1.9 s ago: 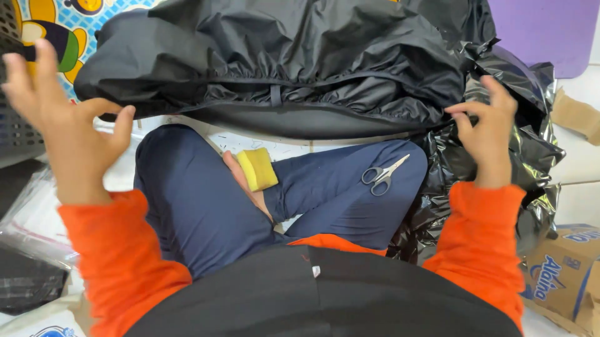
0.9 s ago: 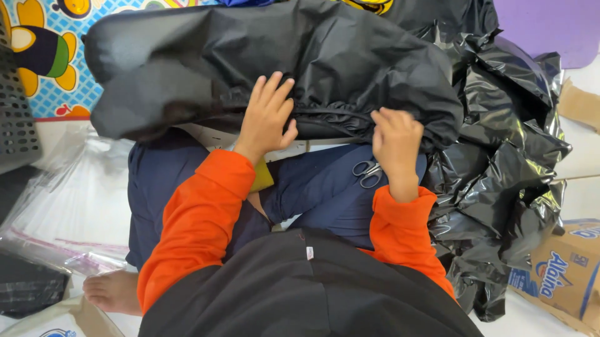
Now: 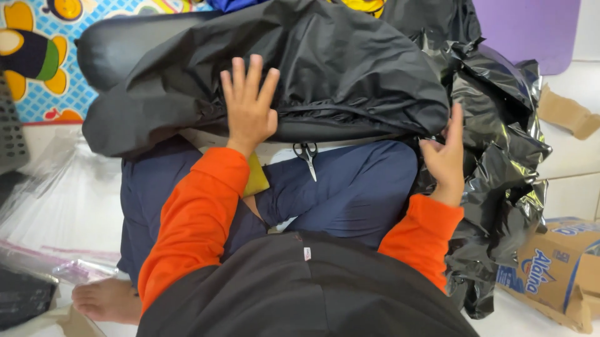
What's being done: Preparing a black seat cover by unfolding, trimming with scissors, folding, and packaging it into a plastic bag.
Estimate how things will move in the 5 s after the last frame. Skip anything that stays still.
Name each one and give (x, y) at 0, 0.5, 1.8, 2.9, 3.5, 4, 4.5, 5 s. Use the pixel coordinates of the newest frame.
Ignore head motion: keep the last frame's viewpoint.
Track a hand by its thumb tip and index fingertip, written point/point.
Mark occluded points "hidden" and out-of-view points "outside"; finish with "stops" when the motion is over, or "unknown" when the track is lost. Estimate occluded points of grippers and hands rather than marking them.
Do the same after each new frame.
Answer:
black fabric seat cover: (277, 75) (274, 81) (255, 91) (283, 88) (293, 83) (299, 77) (291, 82) (269, 83)
left hand: (274, 107)/(278, 71) (311, 123)/(317, 105) (328, 167)/(337, 139) (205, 125)/(151, 102) (315, 136)/(315, 102) (318, 124)/(318, 100) (320, 141)/(326, 111) (314, 139)/(317, 115)
right hand: (424, 145)/(455, 106) (433, 116)/(457, 119) (344, 92)/(342, 99) (203, 117)/(186, 90) (326, 118)/(322, 112) (196, 86)/(192, 42) (359, 84)/(385, 64) (309, 109)/(332, 77)

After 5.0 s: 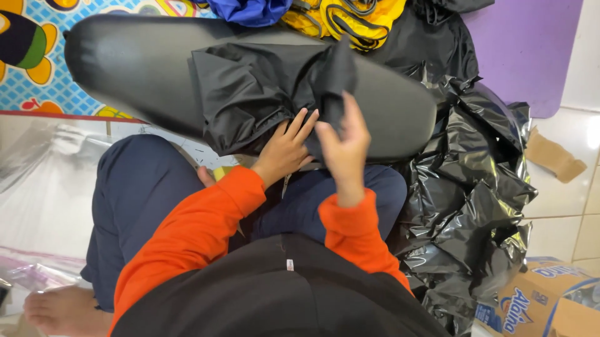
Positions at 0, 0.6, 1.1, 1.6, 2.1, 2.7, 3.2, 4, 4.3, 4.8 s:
black fabric seat cover: (277, 94) (268, 91) (265, 94) (268, 99) (296, 90) (307, 91) (312, 102) (304, 125) (289, 114) (289, 102)
left hand: (315, 153)/(321, 129) (299, 141)/(304, 125) (285, 165)/(283, 151) (234, 120)/(205, 100) (310, 140)/(318, 118) (310, 161)/(319, 143) (300, 132)/(296, 102) (287, 114)/(279, 125) (269, 154)/(270, 134) (258, 102)/(252, 90)
right hand: (315, 124)/(341, 94) (290, 105)/(334, 74) (267, 122)/(287, 71) (263, 142)/(268, 92) (312, 110)/(317, 88) (290, 100)/(295, 70) (330, 95)/(354, 90) (332, 152)/(321, 145) (316, 140)/(306, 135) (327, 90)/(322, 107)

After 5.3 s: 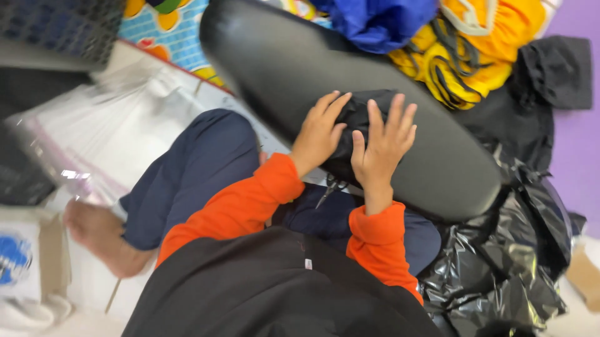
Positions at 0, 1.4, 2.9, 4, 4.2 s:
black fabric seat cover: (361, 126) (378, 119) (433, 124) (420, 128) (398, 136)
clear plastic bag: hidden (109, 127) (295, 73) (306, 82) (312, 82)
left hand: (343, 126)/(345, 91) (154, 146)/(141, 146) (257, 75)/(252, 72) (329, 119)/(329, 119) (339, 122)/(340, 120)
right hand: (358, 129)/(375, 102) (394, 113)/(406, 105) (461, 127)/(446, 115) (450, 131)/(451, 117) (421, 133)/(434, 119)

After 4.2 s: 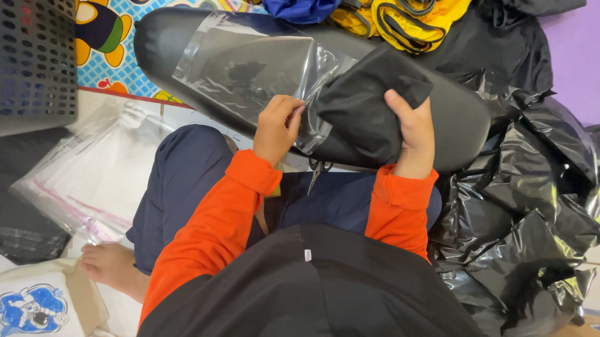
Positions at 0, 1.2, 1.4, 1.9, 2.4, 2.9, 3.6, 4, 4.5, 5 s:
black fabric seat cover: (370, 105) (343, 118) (341, 128) (340, 129) (341, 133) (339, 117) (321, 106) (335, 87) (303, 94) (364, 78)
clear plastic bag: (262, 77) (257, 75) (260, 75) (256, 79) (265, 82) (298, 70) (305, 74) (334, 72) (295, 78) (368, 66)
left hand: (301, 108)/(302, 106) (302, 110)/(308, 83) (307, 113)/(321, 87) (303, 113)/(322, 86) (310, 119)/(343, 99) (294, 120)/(262, 122) (300, 110)/(284, 95) (343, 145)/(280, 113) (366, 146)/(368, 140) (337, 137)/(328, 121)
right hand: (392, 95)/(402, 76) (356, 110)/(362, 97) (348, 122)/(343, 107) (340, 119)/(334, 114) (346, 117)/(341, 104) (363, 106)/(371, 85) (329, 126)/(339, 95) (338, 110)/(352, 91) (322, 111)/(334, 112) (383, 106)/(369, 92)

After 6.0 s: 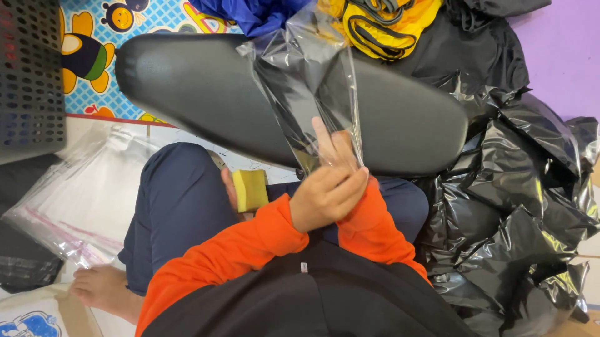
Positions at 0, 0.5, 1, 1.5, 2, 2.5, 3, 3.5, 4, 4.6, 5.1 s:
black fabric seat cover: (305, 103) (284, 111) (291, 115) (298, 112) (313, 120) (316, 125) (327, 136) (311, 202) (322, 134) (329, 111) (329, 115)
clear plastic bag: (305, 94) (294, 113) (302, 112) (305, 114) (322, 128) (324, 126) (337, 145) (334, 178) (348, 125) (328, 120) (328, 131)
left hand: (365, 183)/(368, 180) (351, 175)/(359, 131) (291, 119)/(296, 86) (313, 131)/(316, 95) (325, 151)/(334, 110) (332, 188)/(334, 188) (336, 196)/(337, 199) (306, 193)/(297, 192) (277, 173)/(271, 164) (287, 162)/(279, 161) (289, 162)/(294, 158)
right hand: (323, 121)/(319, 141) (326, 143)/(323, 120) (299, 117)/(308, 100) (327, 125)/(334, 107) (381, 187)/(376, 167) (398, 164)/(401, 151) (431, 173)/(430, 161) (376, 194)/(394, 133) (374, 108)/(359, 85) (367, 162)/(372, 138) (371, 171)/(361, 155)

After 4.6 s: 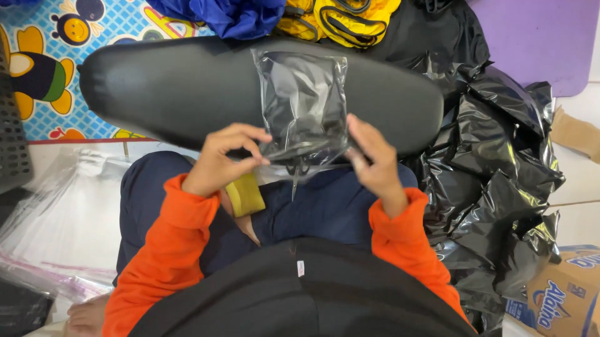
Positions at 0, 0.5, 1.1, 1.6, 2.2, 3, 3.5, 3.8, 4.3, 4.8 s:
black fabric seat cover: (302, 101) (302, 105) (304, 104) (304, 107) (304, 106) (312, 105) (302, 99) (303, 97) (308, 106) (301, 119)
clear plastic bag: (302, 110) (304, 122) (304, 104) (305, 107) (304, 106) (312, 105) (302, 99) (303, 97) (308, 106) (301, 119)
left hand: (266, 157)/(259, 157) (269, 157)/(273, 153) (262, 124)/(270, 135) (263, 114)/(268, 112) (264, 108)/(257, 100) (287, 110)/(300, 97) (303, 114)/(301, 79) (303, 112)/(302, 79) (266, 85)/(275, 64) (282, 107)/(266, 69)
right hand: (346, 147)/(348, 123) (351, 156)/(339, 141) (352, 121)/(339, 126) (347, 124)/(341, 130) (337, 109)/(352, 116) (356, 99)/(340, 93) (300, 112)/(309, 79) (300, 111)/(309, 78) (291, 150)/(287, 111) (340, 108)/(346, 90)

